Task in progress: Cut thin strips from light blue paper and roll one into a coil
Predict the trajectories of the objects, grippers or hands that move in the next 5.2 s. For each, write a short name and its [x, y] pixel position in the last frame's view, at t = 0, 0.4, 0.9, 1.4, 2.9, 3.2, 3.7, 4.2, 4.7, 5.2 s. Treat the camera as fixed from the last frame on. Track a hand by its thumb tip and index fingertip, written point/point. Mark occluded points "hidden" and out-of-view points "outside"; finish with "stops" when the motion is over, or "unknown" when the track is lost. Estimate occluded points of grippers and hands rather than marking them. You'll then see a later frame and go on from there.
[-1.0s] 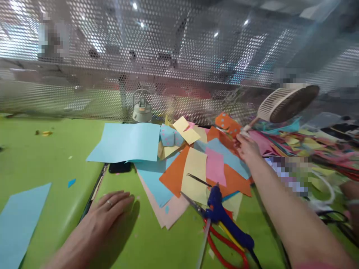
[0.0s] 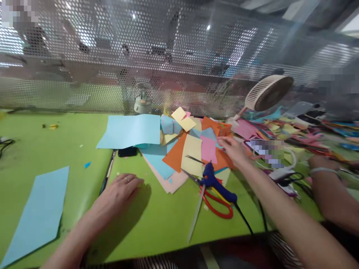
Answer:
narrow light blue paper sheet: [39, 211] [39, 211] [39, 211] [65, 187] [118, 191] [118, 188] [119, 190] [127, 182] [147, 210] [157, 214]
yellow folded paper with pink dots: [183, 119] [183, 119] [183, 119] [183, 119] [183, 119] [183, 119] [186, 120] [187, 125] stops
left hand: [138, 185]/[142, 184] [126, 265]/[142, 261] [46, 223]/[41, 205] [88, 212]/[84, 192] [123, 220]/[125, 195] [125, 214]/[128, 193] [130, 221]/[132, 198] [120, 208]/[134, 197] [132, 243]/[150, 230] [92, 212]/[101, 191]
right hand: [214, 139]/[216, 136] [165, 223]/[174, 233] [165, 227]/[160, 219] [202, 198]/[197, 194] [214, 130]/[218, 126] [205, 129]/[209, 126] [192, 129]/[194, 128] [167, 151]/[165, 147] [161, 222]/[149, 219] [193, 224]/[178, 209]

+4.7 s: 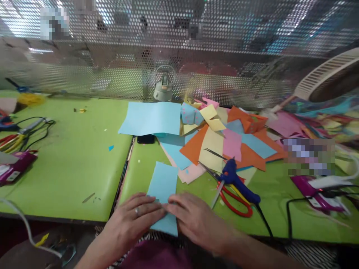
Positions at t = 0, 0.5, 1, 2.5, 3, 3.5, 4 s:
narrow light blue paper sheet: [164, 196] [176, 203] [169, 193] [152, 184] stops
left hand: [152, 222]/[168, 214] [119, 190]/[126, 175] [162, 220]/[168, 198] [143, 220]/[144, 218] [143, 210]/[141, 213] [143, 211]/[147, 207] [145, 233]/[156, 217]
right hand: [177, 210]/[165, 205] [212, 220]/[198, 204] [175, 204]/[165, 199] [165, 218]/[162, 215] [162, 210]/[166, 212] [162, 209]/[166, 210] [169, 207]/[167, 205]

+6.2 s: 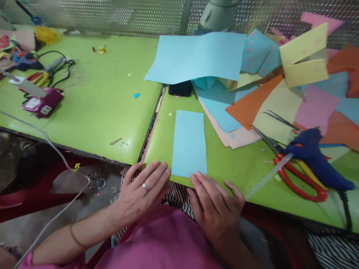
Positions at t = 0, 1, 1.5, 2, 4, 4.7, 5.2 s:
narrow light blue paper sheet: [190, 143] [192, 150] [194, 151] [193, 149] [198, 252] [194, 206] [198, 202]
left hand: [165, 184]/[170, 171] [168, 186]/[179, 181] [175, 181]/[179, 180] [179, 178]/[176, 177] outside/[198, 233] [191, 210]/[193, 206] [192, 207]/[197, 201]
right hand: [191, 185]/[191, 175] [195, 188]/[197, 184] [200, 187]/[198, 184] [200, 183]/[201, 181] outside [204, 208]/[203, 207] [205, 199]/[203, 203]

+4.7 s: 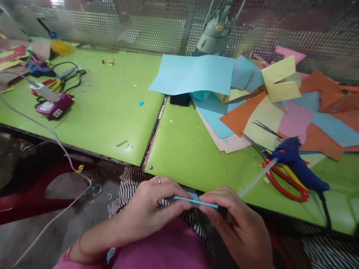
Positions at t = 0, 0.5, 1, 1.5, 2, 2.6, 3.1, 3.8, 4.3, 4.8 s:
narrow light blue paper sheet: [194, 201] [196, 199] [197, 207] [194, 211] [194, 223] [198, 227] [206, 215] [205, 245] [215, 206] [210, 197]
blue glue gun: [297, 162] [297, 162] [297, 162] [297, 162] [297, 162] [297, 162] [297, 162] [297, 162] [301, 167] [336, 182]
left hand: [191, 204]/[193, 202] [191, 201]/[196, 198] [174, 178]/[177, 188] [191, 198]/[189, 203] [195, 207]/[195, 209] [195, 207]/[189, 215] [182, 187]/[180, 198] [220, 258]/[214, 205] [214, 195]/[200, 201] [213, 186]/[196, 194]
right hand: [202, 203]/[201, 202] [202, 196]/[201, 200] [211, 194]/[212, 206] [198, 201]/[197, 203] [198, 203]/[196, 209] [205, 203]/[204, 211] [220, 194]/[222, 210] outside/[234, 263] [309, 179]/[300, 165] outside/[346, 180]

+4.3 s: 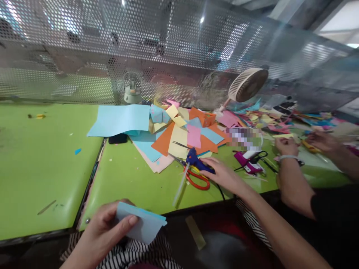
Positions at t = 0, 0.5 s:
blue glue gun: [198, 162] [213, 165]
left hand: [136, 213]/[131, 225] [136, 205]/[131, 220]
right hand: [201, 169]/[197, 161] [223, 167]/[216, 162]

